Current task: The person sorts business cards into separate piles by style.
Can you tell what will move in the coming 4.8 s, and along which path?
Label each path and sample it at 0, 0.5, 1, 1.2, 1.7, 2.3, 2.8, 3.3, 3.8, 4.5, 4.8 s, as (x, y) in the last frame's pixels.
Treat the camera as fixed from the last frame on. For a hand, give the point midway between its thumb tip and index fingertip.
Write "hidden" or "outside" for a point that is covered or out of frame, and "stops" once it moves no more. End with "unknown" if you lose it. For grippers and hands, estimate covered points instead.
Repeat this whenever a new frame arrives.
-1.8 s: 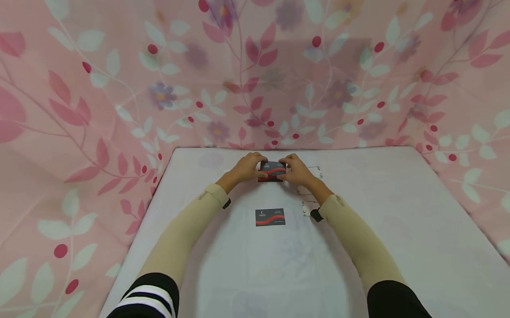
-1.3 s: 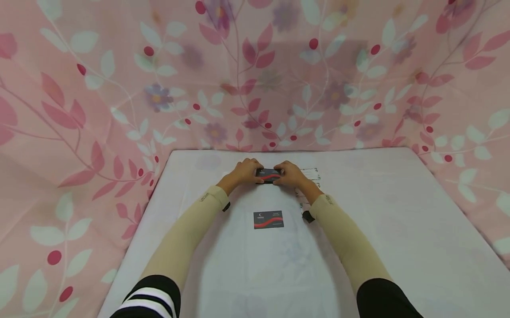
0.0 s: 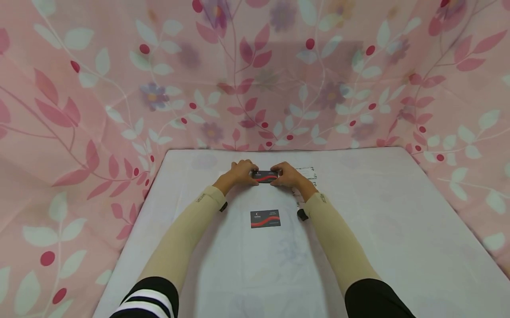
left hand: (257, 177) (257, 177) (258, 177) (258, 178) (257, 178) (257, 175) (254, 181) (256, 193) (258, 201) (258, 217) (258, 220)
right hand: (269, 177) (269, 177) (270, 176) (270, 176) (270, 177) (270, 174) (273, 177) (276, 190) (272, 201) (270, 217) (269, 222)

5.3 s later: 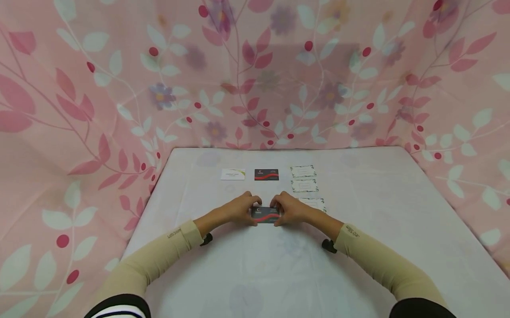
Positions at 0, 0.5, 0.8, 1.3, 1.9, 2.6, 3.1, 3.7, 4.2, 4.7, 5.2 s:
dark business card with red wave: (265, 215) (266, 214) (267, 212) (269, 203) (268, 185) (266, 172) stops
left hand: (258, 216) (258, 217) (258, 214) (258, 204) (257, 186) (259, 173) stops
right hand: (271, 217) (272, 213) (271, 208) (273, 200) (271, 186) (270, 173) stops

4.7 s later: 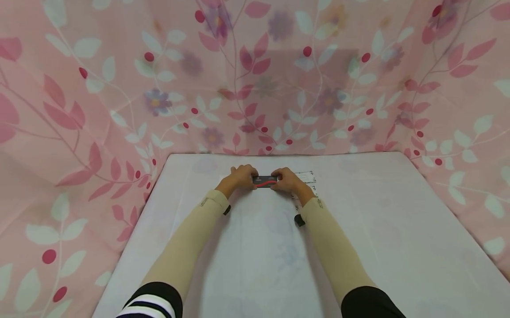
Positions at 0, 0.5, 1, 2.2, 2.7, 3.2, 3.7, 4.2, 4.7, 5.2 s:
left hand: (256, 183) (256, 182) (256, 183) (294, 178) (294, 182) stops
right hand: (269, 182) (269, 182) (269, 177) (303, 175) (304, 181) (305, 182) (304, 182) (304, 182) (305, 181) (307, 178)

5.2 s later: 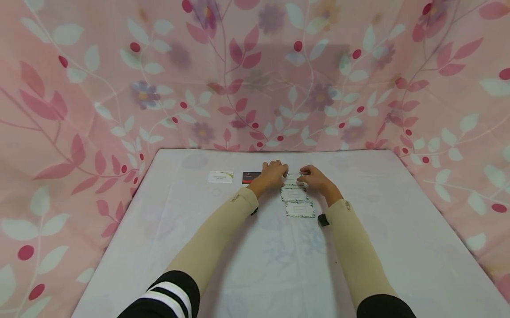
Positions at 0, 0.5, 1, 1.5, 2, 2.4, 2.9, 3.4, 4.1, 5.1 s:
white card with leafy border: (294, 194) (294, 194) (294, 194) (294, 194) (295, 194) (294, 196) (295, 195) (297, 189) (298, 180) (295, 176)
left hand: (283, 181) (284, 178) (285, 181) (283, 194) (286, 194) (286, 197) (287, 196) (288, 190) (289, 180) (287, 176)
right hand: (298, 175) (299, 176) (303, 179) (299, 192) (298, 194) (298, 196) (299, 196) (303, 185) (303, 177) (298, 176)

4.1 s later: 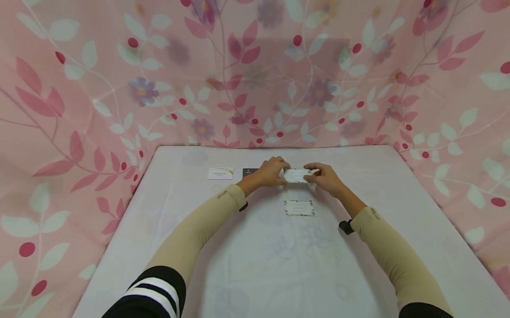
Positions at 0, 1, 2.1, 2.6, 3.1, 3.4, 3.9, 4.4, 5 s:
left hand: (288, 177) (287, 172) (283, 177) (281, 177) (284, 176) (284, 176) (284, 176) (286, 197) (286, 206)
right hand: (303, 173) (298, 172) (294, 176) (293, 176) (294, 175) (295, 172) (299, 173) (302, 201) (301, 207)

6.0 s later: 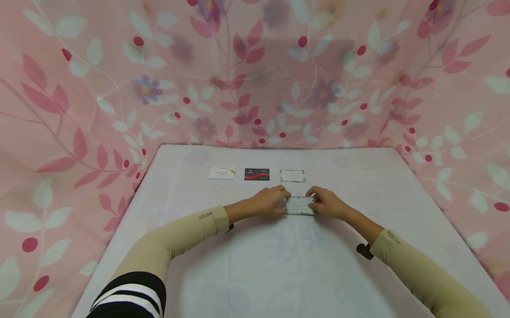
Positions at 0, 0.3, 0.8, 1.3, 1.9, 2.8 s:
white card with leafy border: (300, 206) (298, 201) (295, 192) (298, 183) (293, 174) (293, 176)
left hand: (289, 206) (287, 202) (285, 192) (288, 182) (284, 173) (283, 179)
right hand: (307, 202) (303, 198) (301, 193) (305, 185) (298, 174) (298, 177)

